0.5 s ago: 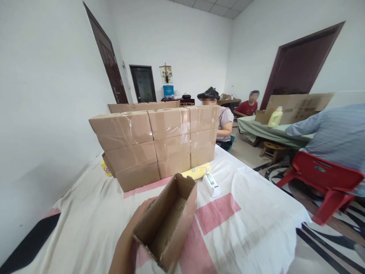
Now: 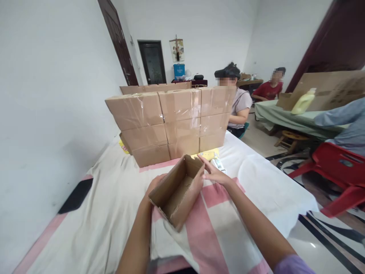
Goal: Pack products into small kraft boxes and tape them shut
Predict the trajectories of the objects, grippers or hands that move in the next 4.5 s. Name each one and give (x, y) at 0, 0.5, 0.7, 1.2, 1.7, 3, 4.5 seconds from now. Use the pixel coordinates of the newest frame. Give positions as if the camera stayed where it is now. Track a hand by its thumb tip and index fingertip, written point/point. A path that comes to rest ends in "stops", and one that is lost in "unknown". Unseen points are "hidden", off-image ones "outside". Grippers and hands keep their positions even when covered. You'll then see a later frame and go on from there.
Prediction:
small kraft box: (177, 191) (175, 205) (176, 199) (175, 198) (178, 199) (171, 207) (172, 199)
green and white drink carton: hidden (170, 175) (162, 171) (133, 160) (143, 186) (174, 209) (173, 209)
right hand: (204, 179)/(196, 159) (200, 201)/(192, 174) (200, 202)/(195, 173) (198, 202)/(193, 173) (196, 202)/(193, 173) (195, 211)/(190, 174) (195, 207)/(191, 174)

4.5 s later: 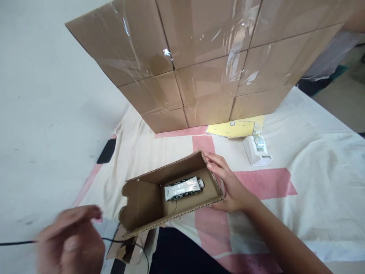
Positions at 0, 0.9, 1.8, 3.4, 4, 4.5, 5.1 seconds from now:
left hand: (79, 250)/(100, 216) (138, 239)/(149, 212) (158, 205)/(165, 185) (181, 209)/(175, 183) (181, 210)/(175, 185) unknown
right hand: (205, 208)/(206, 165) (207, 209)/(196, 179) (239, 176)/(234, 158) (265, 143)/(262, 142) (271, 161)/(270, 166) unknown

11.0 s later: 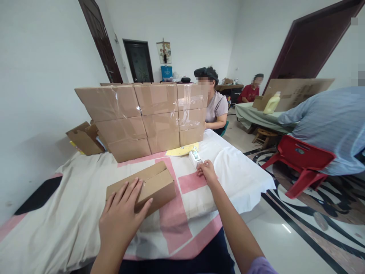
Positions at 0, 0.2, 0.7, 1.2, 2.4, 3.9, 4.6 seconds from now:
small kraft box: (141, 190) (142, 191) (142, 191) (142, 191) (154, 183) stops
left hand: (147, 198)/(141, 180) (147, 198)/(142, 179) (147, 196)/(142, 180) (148, 195)/(142, 180) (157, 187)/(154, 172) (164, 186)/(158, 172) (165, 185)/(157, 172)
right hand: (198, 164)/(206, 163) (198, 162)/(206, 163) (198, 162)/(206, 163) (198, 163)/(206, 163) (198, 164)/(205, 163) (175, 162)/(178, 155) unknown

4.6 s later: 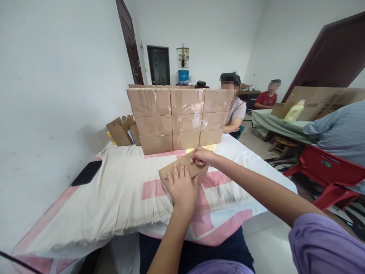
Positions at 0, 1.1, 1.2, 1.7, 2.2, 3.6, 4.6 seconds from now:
strip of clear tape: hidden (183, 167) (184, 166) (185, 167) (178, 161) (180, 165) (186, 167)
left hand: (194, 176)/(186, 165) (183, 168)/(184, 172) (184, 168)/(183, 173) (183, 167)/(183, 173) (176, 163)/(174, 168) (179, 167)/(174, 166) (175, 168)/(171, 165)

